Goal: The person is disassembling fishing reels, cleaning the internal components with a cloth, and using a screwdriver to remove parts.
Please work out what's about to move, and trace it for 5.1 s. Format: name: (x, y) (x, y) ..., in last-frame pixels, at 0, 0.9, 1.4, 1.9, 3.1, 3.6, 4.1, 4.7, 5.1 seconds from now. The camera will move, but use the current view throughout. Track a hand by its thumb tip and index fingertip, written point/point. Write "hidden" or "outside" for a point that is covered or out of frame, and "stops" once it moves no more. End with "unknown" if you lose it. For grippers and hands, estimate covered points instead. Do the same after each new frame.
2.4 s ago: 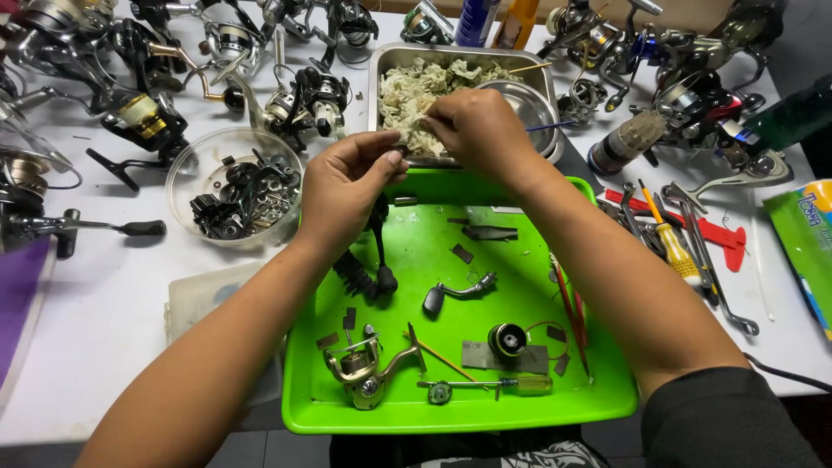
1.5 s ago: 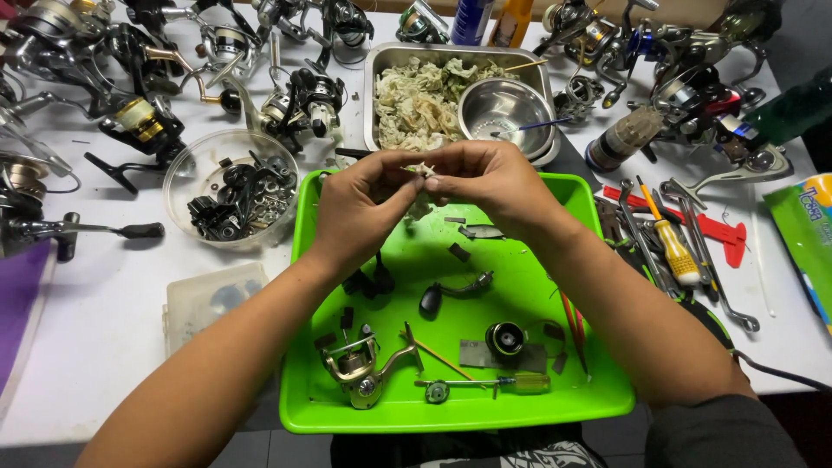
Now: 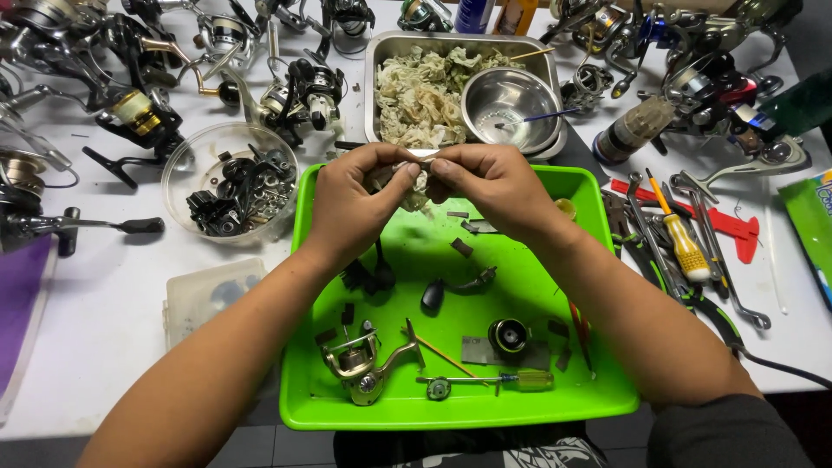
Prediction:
crumpled off-white cloth scrap: (413, 192) (410, 212) (412, 213) (413, 218) (414, 213) hidden hidden hidden hidden
small metal drag washer: (425, 161) (430, 163) (426, 169) (426, 171) hidden hidden hidden (510, 337) hidden
left hand: (412, 169)/(415, 159) (422, 182)/(426, 166) (421, 173)/(427, 165) (419, 177)/(423, 171) (418, 170)/(428, 165) (395, 167)/(403, 126) (434, 211)/(453, 197) (437, 212)/(453, 210) (438, 211)/(453, 210)
right hand: (436, 165)/(420, 169) (433, 175)/(428, 147) (435, 181)/(433, 165) stops

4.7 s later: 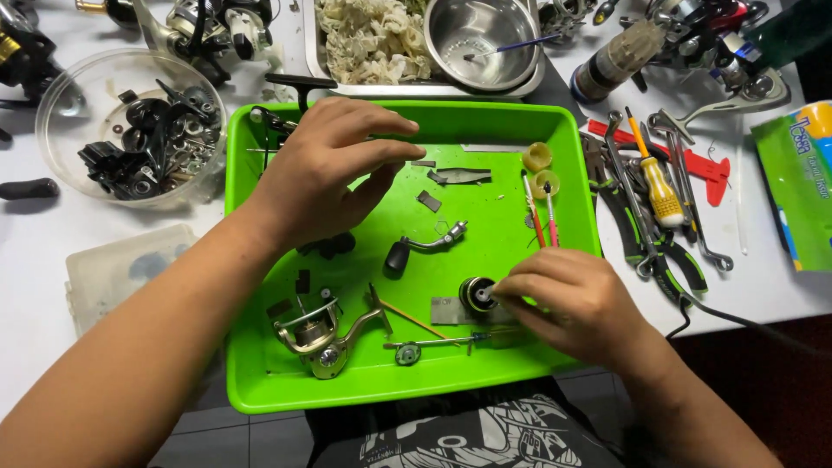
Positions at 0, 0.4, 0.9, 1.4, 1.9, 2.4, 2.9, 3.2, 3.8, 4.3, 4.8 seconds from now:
black reel spool with metal rim: (478, 295) (478, 295) (484, 296) (439, 184) (384, 155) (386, 157) (403, 158) stops
small metal drag washer: (485, 295) hidden hidden hidden hidden hidden (404, 161) stops
thin wire retaining clip: (441, 227) (441, 227) (441, 227) (441, 227) (441, 227) (441, 227) hidden hidden hidden hidden (437, 163)
left hand: (400, 157)/(418, 154) (400, 156)/(419, 155) (399, 156)/(421, 149) (408, 170)/(427, 121) (396, 152)/(413, 128) (401, 151)/(420, 130) (405, 175)/(425, 122) (405, 176)/(424, 132) (404, 176)/(423, 135) stops
right hand: (497, 298)/(499, 290) (491, 305)/(489, 296) (487, 317)/(477, 273) (440, 207)/(429, 167) (425, 156)/(418, 103) (471, 230)/(459, 222) (454, 225)/(444, 217) (446, 226)/(443, 221) (449, 232)/(455, 220) (449, 226)/(453, 225) (451, 168)/(453, 161)

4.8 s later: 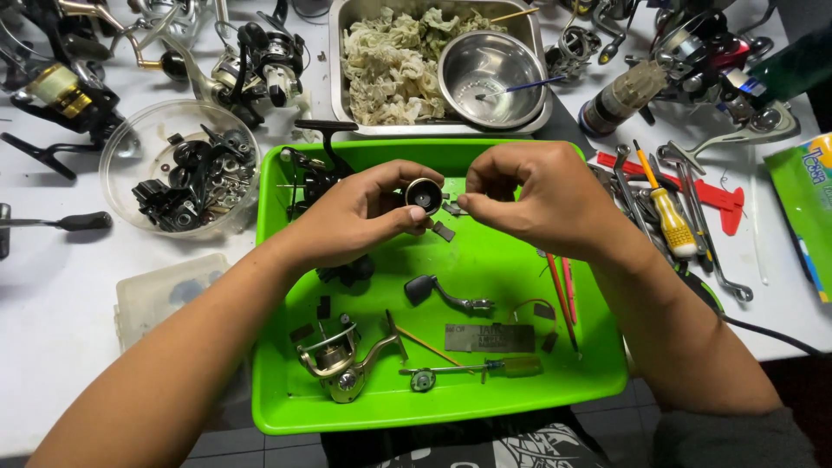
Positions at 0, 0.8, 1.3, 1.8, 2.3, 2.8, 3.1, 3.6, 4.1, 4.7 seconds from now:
black reel spool with metal rim: (422, 196) (424, 193) (420, 187) (420, 185) (416, 184) (407, 179) (408, 168) (416, 165) (411, 173) (402, 173)
small metal drag washer: (422, 199) hidden hidden hidden hidden hidden hidden (420, 166) hidden hidden
left hand: (424, 210)/(440, 177) (424, 210)/(437, 173) (428, 208)/(435, 167) (430, 205)/(433, 157) (426, 206)/(427, 158) (422, 198)/(421, 154) (419, 187)/(416, 141) (421, 186)/(422, 141) (423, 193)/(419, 145) (412, 188)/(408, 151)
right hand: (464, 204)/(466, 197) (437, 188)/(428, 183) (438, 187)/(429, 182) (438, 183)/(428, 181) (431, 186)/(419, 166) (432, 194)/(397, 167) (440, 194)/(410, 147) (452, 169)/(436, 158) (445, 185)/(429, 176) (428, 211)/(412, 166)

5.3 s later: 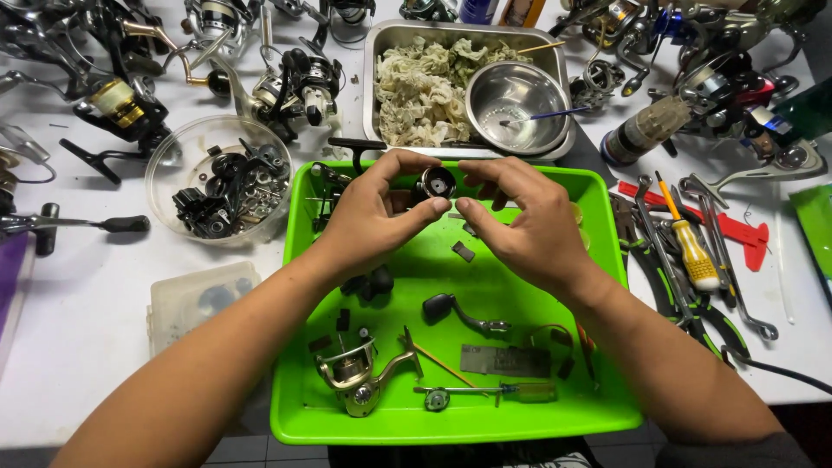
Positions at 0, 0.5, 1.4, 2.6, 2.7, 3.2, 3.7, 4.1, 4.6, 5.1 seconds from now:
black reel spool with metal rim: (437, 185) (441, 188) (434, 217) (440, 215) (441, 215) (448, 214) (455, 224) stops
screwdriver with translucent yellow handle: (501, 391) (501, 391) (501, 391) (539, 318) (548, 298) (605, 202) (573, 242) (556, 255) (541, 279) (562, 269)
small metal drag washer: (439, 186) (442, 188) hidden (441, 214) (441, 214) (448, 213) (456, 223) stops
left hand: (443, 203)/(437, 162) (434, 197)/(450, 165) (438, 209)/(456, 203) (426, 210)/(461, 183) (425, 210)/(461, 183) (444, 224)/(466, 191) (452, 239)/(467, 206) (456, 242)/(463, 212) (456, 242)/(456, 212) (455, 238)/(466, 207)
right hand: (462, 201)/(459, 162) (456, 200)/(460, 178) (553, 263)/(551, 253) (546, 330)/(527, 326) (560, 309)/(535, 306) (583, 219)/(554, 198) (534, 236)/(547, 226) (518, 251)/(531, 241) (500, 261)/(510, 259) (509, 254)/(525, 255)

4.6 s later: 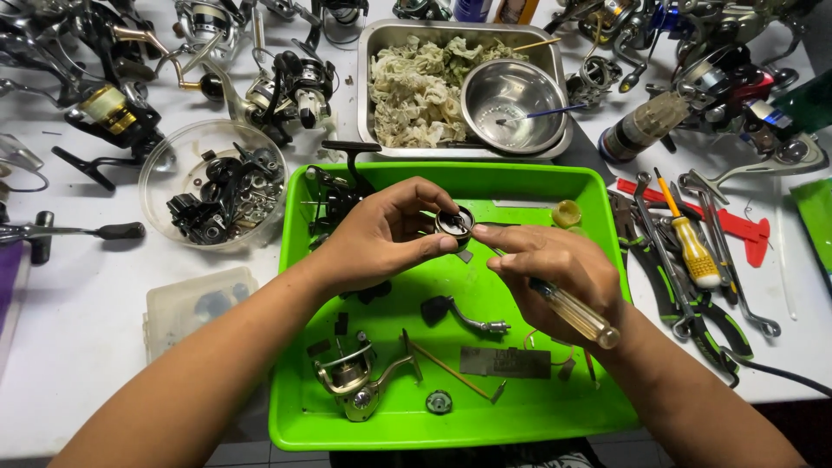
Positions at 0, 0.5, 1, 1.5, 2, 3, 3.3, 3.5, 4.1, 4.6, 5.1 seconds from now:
black reel spool with metal rim: (454, 226) (453, 231) (452, 234) (452, 236) (451, 238) (447, 242) (449, 239) (452, 241) (458, 242) stops
screwdriver with translucent yellow handle: (536, 283) (556, 274) (565, 272) (560, 279) (565, 270) (549, 291) (558, 283) (564, 282) (569, 286) (598, 263) (590, 255)
small metal drag washer: (454, 226) (453, 230) (452, 234) (452, 234) (451, 237) (447, 241) (449, 238) (452, 240) (459, 241) (461, 245) (463, 249)
left hand: (451, 245)/(451, 215) (450, 242)/(460, 210) (448, 242)/(464, 216) (443, 246)/(466, 205) (435, 243)/(468, 210) (427, 236)/(475, 210) (430, 238)/(474, 209) (433, 236)/(473, 211) (445, 250)/(469, 217) (460, 273)/(466, 221) (466, 275)/(472, 223)
right hand: (495, 265)/(504, 263) (503, 258)/(519, 259) (507, 256)/(522, 256) (501, 265)/(518, 261) (503, 258)/(519, 255) (494, 270)/(504, 273) (499, 263)/(511, 266) (504, 262)/(520, 264) (510, 267)/(530, 270) (535, 250)/(553, 250) (530, 248)/(545, 241)

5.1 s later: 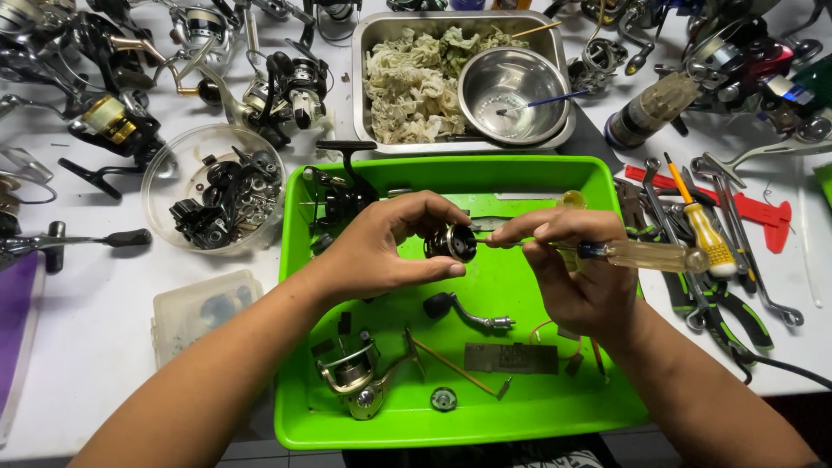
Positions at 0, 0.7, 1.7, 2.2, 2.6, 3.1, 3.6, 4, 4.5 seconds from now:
screwdriver with translucent yellow handle: (585, 250) (574, 259) (607, 242) (587, 260) (578, 263) (574, 263) (575, 269) (577, 249) (582, 243)
left hand: (463, 273)/(468, 219) (464, 276)/(473, 224) (461, 281)/(470, 229) (461, 275)/(466, 224) (461, 278)/(469, 227) (463, 281)/(468, 232) (460, 284)/(480, 228) stops
right hand: (525, 243)/(540, 236) (512, 250)/(525, 246) (535, 248)/(573, 236) (513, 261)/(551, 245) (507, 263)/(541, 249) (503, 267)/(542, 255) (508, 270)/(539, 257) (506, 261)/(543, 248) (507, 256)/(549, 243)

